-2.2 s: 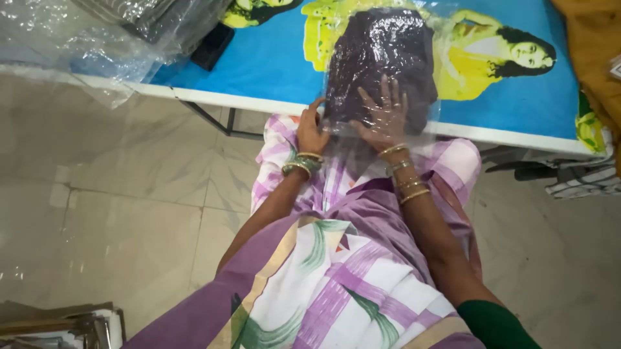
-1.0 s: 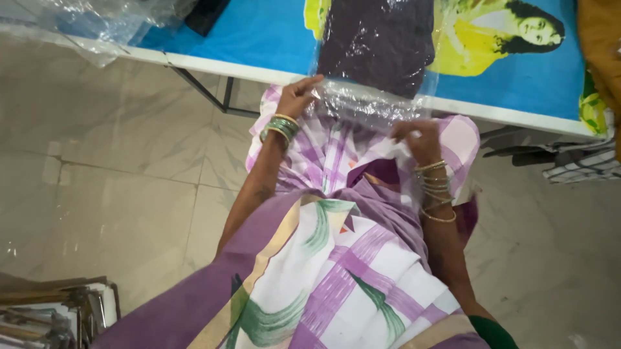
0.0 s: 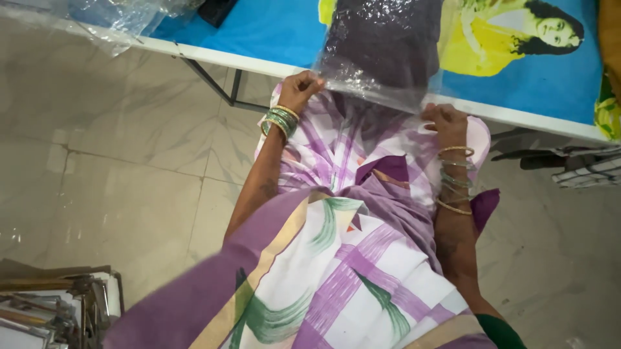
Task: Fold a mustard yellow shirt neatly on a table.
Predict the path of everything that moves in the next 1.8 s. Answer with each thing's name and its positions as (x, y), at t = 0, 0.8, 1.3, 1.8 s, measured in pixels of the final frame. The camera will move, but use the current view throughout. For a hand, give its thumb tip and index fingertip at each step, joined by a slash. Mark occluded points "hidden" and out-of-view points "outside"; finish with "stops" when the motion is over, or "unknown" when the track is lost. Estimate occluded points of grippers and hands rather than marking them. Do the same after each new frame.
dark purple shirt in clear plastic bag: (382, 41) (392, 46) (405, 39) hidden
left hand: (322, 82)/(319, 86) (365, 104)/(398, 83) (372, 59)/(366, 43) unknown
right hand: (431, 105)/(428, 105) (422, 119)/(429, 115) (474, 112)/(459, 107) (455, 108)/(448, 105)

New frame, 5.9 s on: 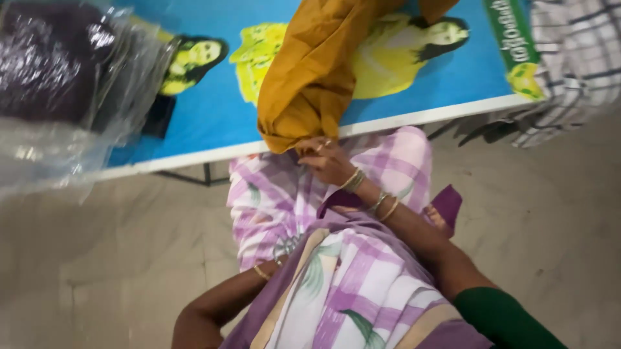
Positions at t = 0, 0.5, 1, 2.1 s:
mustard yellow shirt: (315, 63) (291, 87) (291, 87) (282, 94)
right hand: (309, 162)/(301, 160) (338, 115)/(342, 102) (336, 119)/(343, 98) (267, 198)/(261, 181)

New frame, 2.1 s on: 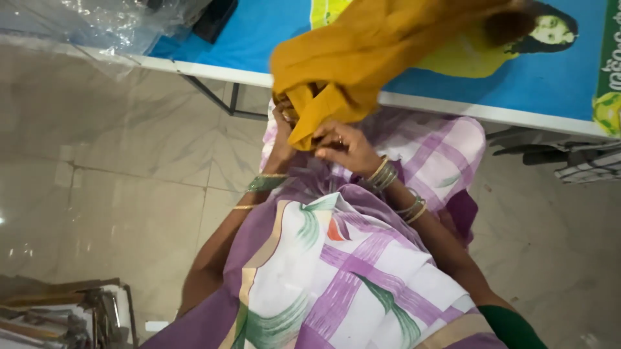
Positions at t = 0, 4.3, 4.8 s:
mustard yellow shirt: (374, 48) hidden (453, 48)

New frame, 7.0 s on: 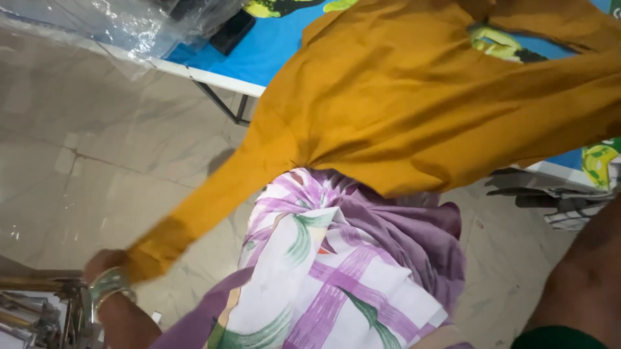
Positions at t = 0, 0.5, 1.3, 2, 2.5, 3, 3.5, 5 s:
mustard yellow shirt: (408, 102) (408, 85) (367, 53) (378, 56) (398, 55) (385, 57) (390, 50) (383, 46)
left hand: (131, 242)/(127, 248) (337, 61)/(338, 52) (297, 66)/(289, 38) (318, 71)/(311, 43) (305, 75)/(298, 46) (287, 57)/(279, 30) (293, 49)/(286, 21) (295, 38)/(287, 12)

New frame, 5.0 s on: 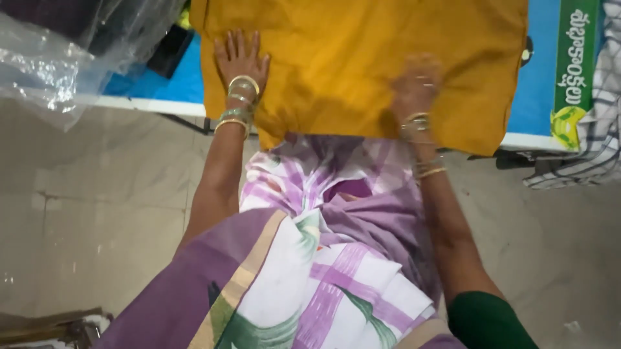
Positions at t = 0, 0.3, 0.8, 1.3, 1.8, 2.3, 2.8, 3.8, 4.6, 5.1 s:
mustard yellow shirt: (359, 53) (357, 56) (371, 58) (379, 47) (370, 47) (367, 45) (363, 49) (383, 39) (385, 41) (376, 38)
left hand: (268, 56)/(255, 30) (298, 75)/(284, 48) (264, 70)/(252, 46) (231, 73)/(224, 52) (261, 69)/(239, 44) (269, 76)/(234, 45) (264, 78)/(234, 49) (307, 70)/(297, 46) (242, 45)/(222, 22) (235, 55)/(228, 38)
right hand: (396, 81)/(408, 59) (382, 88)/(402, 64) (478, 100)/(505, 87) (492, 93)/(516, 81) (283, 92)/(286, 63) (427, 79)/(447, 60) (484, 83)/(506, 69) (331, 79)/(344, 50) (490, 76)/(514, 59) (503, 89)/(517, 75)

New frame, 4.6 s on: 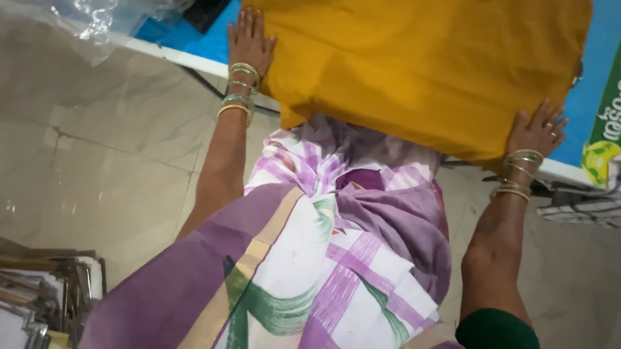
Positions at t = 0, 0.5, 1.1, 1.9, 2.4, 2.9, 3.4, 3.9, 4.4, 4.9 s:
mustard yellow shirt: (422, 58) (414, 54) (401, 82) (410, 93) (413, 95) (431, 61) (423, 71) (419, 80) (426, 73) (415, 69)
left hand: (273, 37)/(257, 9) (265, 47)/(261, 28) (281, 132)/(275, 114) (242, 173)/(243, 179) (210, 149)/(226, 150) unknown
right hand: (522, 112)/(549, 99) (531, 127)/(548, 115) (514, 195)/(512, 189) (504, 206)/(501, 205) (549, 203)/(555, 195) (574, 132)/(600, 133) (488, 135)/(509, 118) (491, 146)/(506, 128) (517, 133)/(524, 123) (521, 132)/(551, 125)

